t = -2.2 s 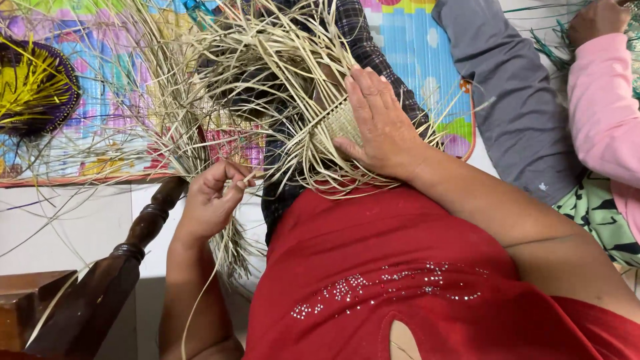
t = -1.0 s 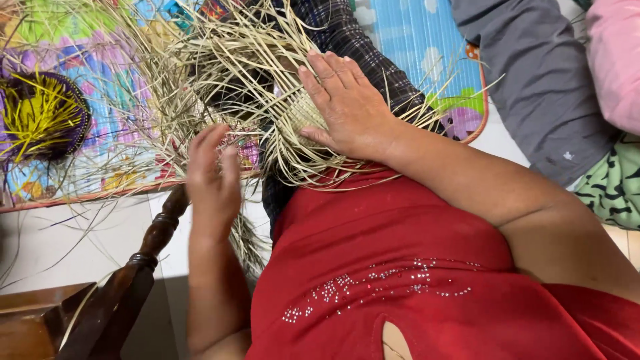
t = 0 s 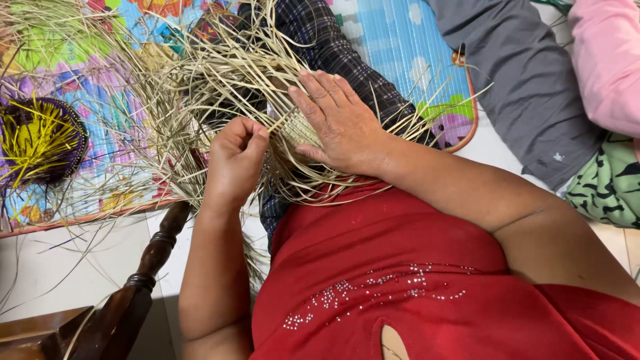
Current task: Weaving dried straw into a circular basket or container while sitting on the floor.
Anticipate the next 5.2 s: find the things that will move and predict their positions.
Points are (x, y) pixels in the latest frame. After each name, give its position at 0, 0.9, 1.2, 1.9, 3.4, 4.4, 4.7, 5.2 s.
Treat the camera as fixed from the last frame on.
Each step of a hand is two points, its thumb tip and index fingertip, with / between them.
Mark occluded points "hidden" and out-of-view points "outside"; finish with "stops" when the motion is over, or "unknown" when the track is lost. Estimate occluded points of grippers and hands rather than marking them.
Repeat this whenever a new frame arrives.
partly woven straw basket: (298, 125) (301, 128) (299, 131) (312, 112) (299, 129) (316, 124) (313, 132) (312, 138)
left hand: (264, 133)/(266, 139) (271, 152)/(268, 154) (271, 148)/(269, 150) (269, 140)/(270, 141) (275, 132)/(272, 138) (288, 133)/(279, 123) (291, 128)/(277, 123) (296, 129)/(280, 125)
right hand: (299, 149)/(295, 86) (299, 149)/(295, 91) (297, 149)/(292, 93) (273, 173)/(268, 162) (302, 147)/(291, 108) (341, 94)/(329, 68) (328, 140)/(318, 130) (313, 122)/(306, 118)

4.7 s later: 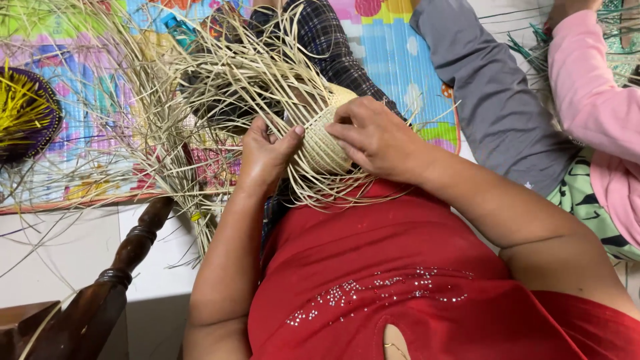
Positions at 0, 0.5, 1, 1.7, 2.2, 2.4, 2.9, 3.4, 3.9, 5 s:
partly woven straw basket: (322, 132) (320, 138) (320, 135) (321, 135) (319, 133) (320, 136) (318, 132) (316, 114) (310, 127) (312, 132)
left hand: (299, 127)/(282, 122) (303, 129)/(286, 124) (298, 125)/(281, 117) (299, 128)/(280, 118) (297, 129)/(279, 120) (295, 127)/(278, 119) (297, 121)/(282, 117) (285, 119)/(272, 122) (285, 118)/(277, 115) (290, 120)/(276, 115)
right hand: (339, 140)/(329, 129) (326, 121)/(318, 118) (301, 115)/(290, 111) (306, 112)/(301, 115) (304, 121)/(304, 120) (297, 120)/(306, 115) (287, 108)/(295, 106) (313, 152)/(315, 146) (363, 116)/(372, 105) (286, 105)/(288, 104)

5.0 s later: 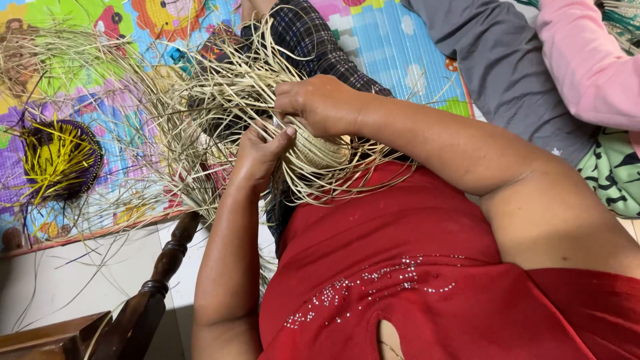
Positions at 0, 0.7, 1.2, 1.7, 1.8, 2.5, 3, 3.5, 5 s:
left hand: (293, 132)/(281, 129) (289, 133)/(285, 130) (298, 133)/(286, 132) (296, 133)/(284, 130) (294, 132)/(282, 128) (293, 134)/(287, 142) (309, 116)/(267, 120) (305, 122)/(288, 129) (303, 130)/(287, 133)
right hand: (286, 120)/(286, 118) (236, 38)/(247, 36) (278, 112)/(274, 112) (291, 130)/(297, 126) (289, 126)/(295, 122) (292, 132)/(296, 125) (323, 107)/(307, 103) (326, 138)/(317, 123) (301, 122)/(304, 124)

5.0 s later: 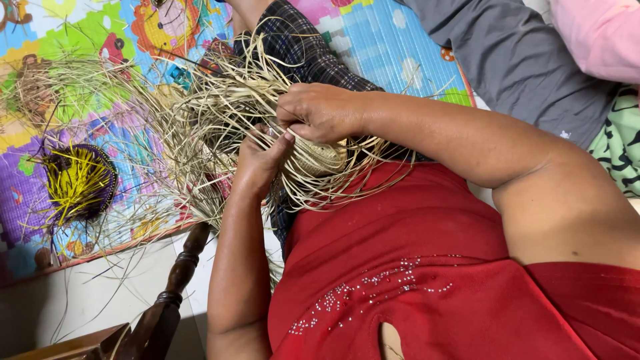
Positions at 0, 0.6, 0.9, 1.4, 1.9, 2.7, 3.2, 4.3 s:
left hand: (294, 136)/(280, 139) (297, 131)/(282, 135) (296, 126)/(277, 120) (296, 124)/(288, 127) (292, 133)/(279, 140) (297, 131)/(285, 137) (300, 130)/(287, 136) (290, 136)/(279, 130)
right hand: (293, 128)/(296, 129) (282, 119)/(284, 119) (227, 96)/(240, 99) (274, 153)/(250, 161) (303, 122)/(297, 127) (272, 118)/(270, 117) (291, 117)/(291, 117) (283, 120)/(277, 129)

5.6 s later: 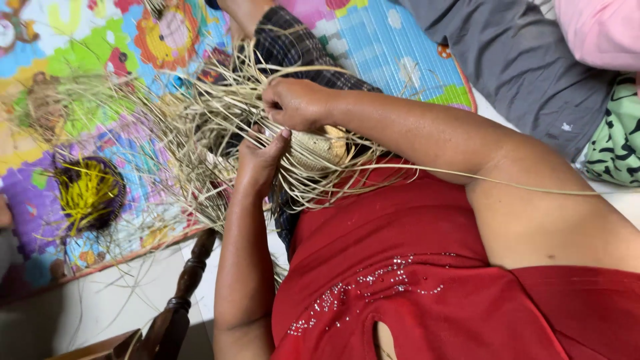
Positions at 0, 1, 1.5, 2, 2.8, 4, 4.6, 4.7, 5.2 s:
left hand: (288, 134)/(274, 139) (287, 134)/(253, 133) (291, 132)/(273, 131) (297, 131)/(266, 123) (298, 143)/(286, 131) (299, 140)/(289, 135) (310, 155)/(280, 131) (309, 144)/(287, 133) (294, 135)/(281, 132)
right hand: (272, 117)/(276, 117) (330, 119)/(322, 120) (312, 137)/(317, 131) (292, 130)/(287, 132) (266, 115)/(269, 111) (296, 127)/(269, 128) (300, 133)/(279, 144) (296, 134)/(283, 144) (292, 136)/(296, 131)

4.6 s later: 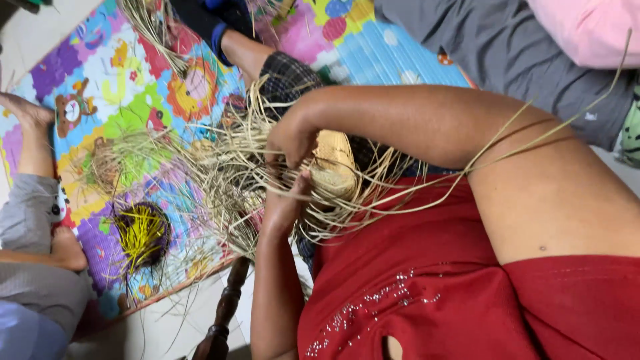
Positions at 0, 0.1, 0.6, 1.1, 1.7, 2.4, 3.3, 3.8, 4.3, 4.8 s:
left hand: (312, 182)/(285, 162) (308, 172)/(292, 163) (295, 166)/(286, 164) (296, 166)/(277, 157) (297, 172)/(285, 163) (298, 167)/(282, 160) (294, 164)/(274, 155) (300, 166)/(281, 157) stops
right hand: (299, 163)/(284, 175) (295, 165)/(287, 175) (293, 167)/(296, 162) (290, 158)/(294, 156) (313, 188)/(315, 182) (313, 165)/(316, 159) (291, 156)/(288, 157) (247, 135)/(245, 143) (292, 151)/(284, 154) (290, 156)/(286, 158)

